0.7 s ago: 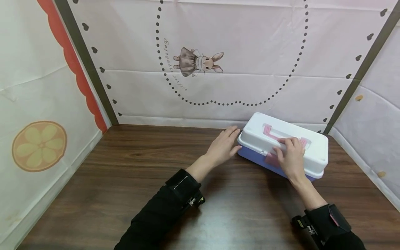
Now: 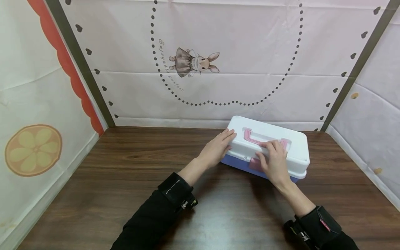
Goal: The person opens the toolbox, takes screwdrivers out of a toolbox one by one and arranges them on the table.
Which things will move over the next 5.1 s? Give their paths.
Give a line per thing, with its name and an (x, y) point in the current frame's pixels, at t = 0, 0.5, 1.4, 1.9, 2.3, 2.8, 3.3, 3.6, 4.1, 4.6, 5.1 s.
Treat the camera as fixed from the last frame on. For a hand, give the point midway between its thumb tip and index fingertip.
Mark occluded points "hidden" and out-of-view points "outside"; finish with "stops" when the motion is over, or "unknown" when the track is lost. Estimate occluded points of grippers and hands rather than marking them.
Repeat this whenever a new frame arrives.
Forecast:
blue toolbox with white lid and pink handle: (266, 149) (250, 147) (236, 154) (237, 154) (236, 156) (232, 163) (227, 168) stops
left hand: (225, 140) (212, 147) (209, 161) (199, 131) (199, 137) (198, 154) (200, 176) (203, 182) (231, 184) (237, 189) (236, 190)
right hand: (249, 149) (238, 151) (243, 147) (257, 150) (252, 151) (250, 146) (240, 142) (237, 141) (241, 145) (238, 159) (241, 161)

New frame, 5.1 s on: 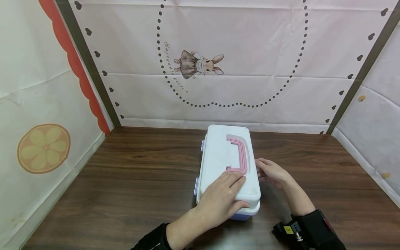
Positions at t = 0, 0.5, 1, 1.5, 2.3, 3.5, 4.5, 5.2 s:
blue toolbox with white lid and pink handle: (229, 172) (228, 172) (228, 172) (228, 172) (227, 172) (221, 165) (218, 166) (203, 168)
left hand: (239, 191) (240, 190) (239, 191) (239, 191) (238, 188) (234, 174) (184, 159) (124, 183)
right hand: (244, 162) (246, 159) (250, 161) (246, 159) (243, 159) (229, 141) (243, 175) (242, 175)

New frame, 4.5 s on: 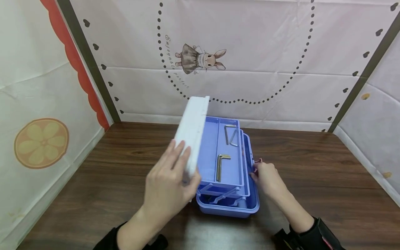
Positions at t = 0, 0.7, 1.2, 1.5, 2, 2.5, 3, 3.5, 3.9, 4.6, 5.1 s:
blue toolbox with white lid and pink handle: (219, 164) (204, 166) (202, 169) stops
left hand: (185, 157) (124, 181) (129, 187) (134, 186) (140, 152) (146, 147) (143, 148) stops
right hand: (244, 173) (243, 174) (243, 174) (243, 174) (244, 174) (243, 174) (226, 161) (200, 162) (198, 156) (200, 150) (203, 142)

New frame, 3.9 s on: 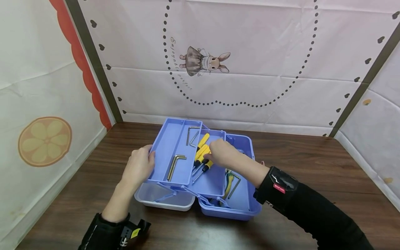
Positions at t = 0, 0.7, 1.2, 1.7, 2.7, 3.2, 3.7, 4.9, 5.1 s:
yellow-handled screwdriver: (206, 161) (207, 158) (208, 157) (209, 157) (218, 142) (256, 134) (288, 152) (327, 185) (328, 188)
right hand: (201, 158) (203, 152) (206, 144) (206, 143) (209, 125) (240, 120) (272, 142) (312, 172) (312, 173)

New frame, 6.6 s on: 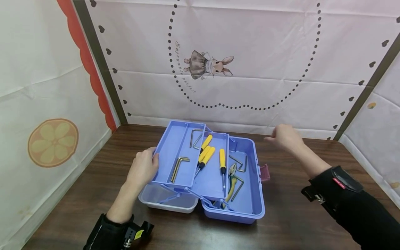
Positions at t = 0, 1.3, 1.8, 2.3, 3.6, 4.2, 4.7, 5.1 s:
yellow-handled screwdriver: (223, 168) (222, 168) (221, 166) (219, 155) (295, 156) (318, 180) (321, 187) (319, 188)
right hand: (262, 142) (210, 151) (210, 152) (209, 144) (278, 144) (303, 167) (306, 174) (306, 175)

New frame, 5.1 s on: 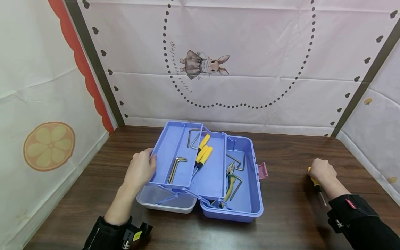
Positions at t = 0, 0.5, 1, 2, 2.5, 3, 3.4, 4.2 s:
yellow-handled screwdriver: (201, 162) (201, 162) (201, 162) (201, 163) (203, 163) (207, 162) (216, 159) (250, 145)
right hand: (303, 172) (299, 161) (259, 146) (200, 156) (199, 151) (201, 148) (204, 148) (237, 139)

